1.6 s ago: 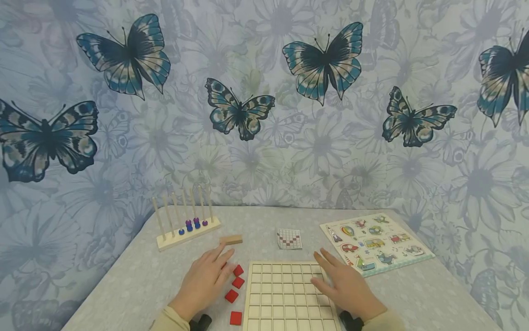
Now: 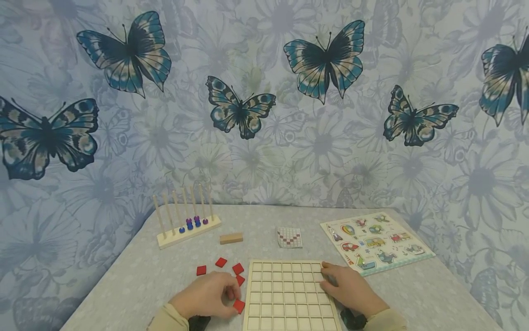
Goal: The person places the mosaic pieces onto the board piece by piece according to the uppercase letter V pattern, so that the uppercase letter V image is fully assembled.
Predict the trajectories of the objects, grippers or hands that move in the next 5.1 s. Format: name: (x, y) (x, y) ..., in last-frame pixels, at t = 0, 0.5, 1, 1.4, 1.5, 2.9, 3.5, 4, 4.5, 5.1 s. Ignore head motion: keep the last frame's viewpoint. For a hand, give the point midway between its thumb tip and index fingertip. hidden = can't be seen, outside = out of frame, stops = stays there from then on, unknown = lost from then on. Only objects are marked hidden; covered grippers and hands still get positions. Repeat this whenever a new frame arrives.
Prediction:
red square mosaic tile: (239, 306) (239, 301) (242, 304) (243, 301) (243, 300) (292, 317) (290, 317) (293, 323) stops
left hand: (231, 305) (232, 301) (238, 301) (238, 295) (238, 293) (284, 310) (283, 312) (285, 319) (286, 321) (284, 313)

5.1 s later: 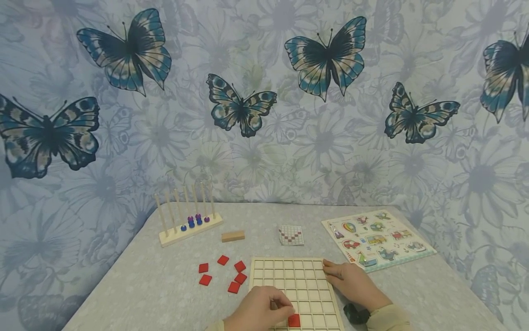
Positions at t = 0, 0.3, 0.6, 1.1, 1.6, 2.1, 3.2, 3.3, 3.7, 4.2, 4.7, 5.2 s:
red square mosaic tile: (241, 279) (241, 278) (242, 278) (242, 277) (241, 278) (242, 278) (242, 275) (242, 275) (245, 274) (266, 283) (281, 285) (281, 296)
left hand: (286, 311) (268, 283) (243, 272) (235, 279) (234, 279) (235, 278) (234, 272) (234, 272) (237, 272) (257, 277) (272, 280) (272, 291)

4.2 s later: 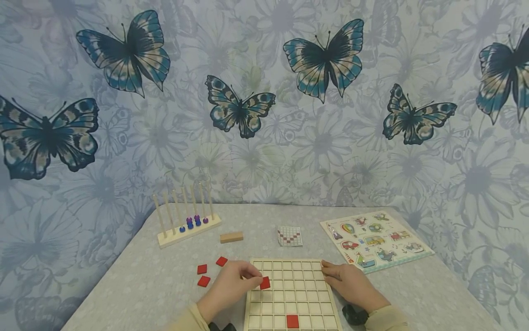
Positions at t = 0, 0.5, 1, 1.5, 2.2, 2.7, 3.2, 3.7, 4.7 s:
red square mosaic tile: (264, 283) (280, 285) (280, 296) (279, 306) stops
left hand: (256, 278) (271, 280) (271, 291) (271, 300) (271, 303) (270, 304) (270, 303) (265, 287) (233, 266)

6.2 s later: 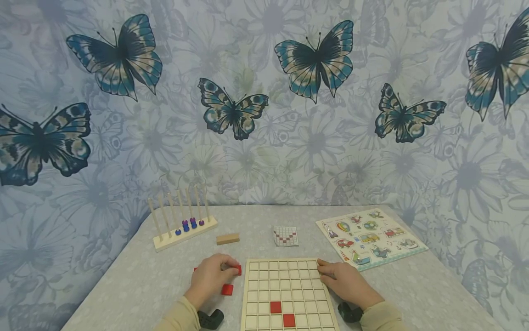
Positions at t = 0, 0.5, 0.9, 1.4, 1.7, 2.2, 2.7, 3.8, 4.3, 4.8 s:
red square mosaic tile: (236, 269) (236, 270) (237, 271) (242, 271) (251, 277) (261, 289) (264, 294) stops
left hand: (232, 270) (230, 267) (230, 268) (235, 267) (244, 274) (255, 284) (257, 289) (257, 293) (257, 293) (237, 262)

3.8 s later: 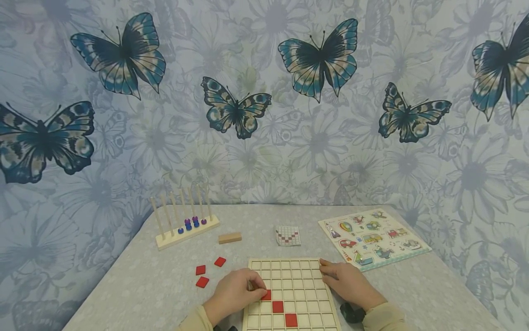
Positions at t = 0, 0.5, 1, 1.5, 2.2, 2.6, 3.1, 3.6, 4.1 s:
red square mosaic tile: (220, 262) (220, 262) (220, 262) (221, 262) (221, 262) (221, 261) (224, 260) (247, 273) (254, 281)
left hand: (260, 292) (259, 292) (239, 261) (213, 257) (213, 262) (213, 262) (218, 261) (241, 274) (248, 283)

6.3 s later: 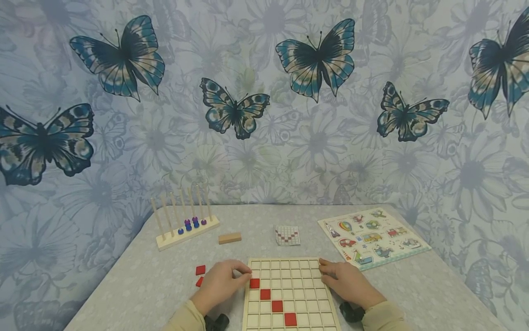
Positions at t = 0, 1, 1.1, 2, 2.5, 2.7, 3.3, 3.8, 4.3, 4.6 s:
red square mosaic tile: hidden hidden hidden (229, 280) (230, 279) (232, 278) (242, 277) (267, 285) (300, 282) (299, 293)
left hand: (246, 277) (226, 286) (226, 287) (224, 276) (225, 273) (228, 271) (235, 272) (258, 281) (291, 278) (291, 288)

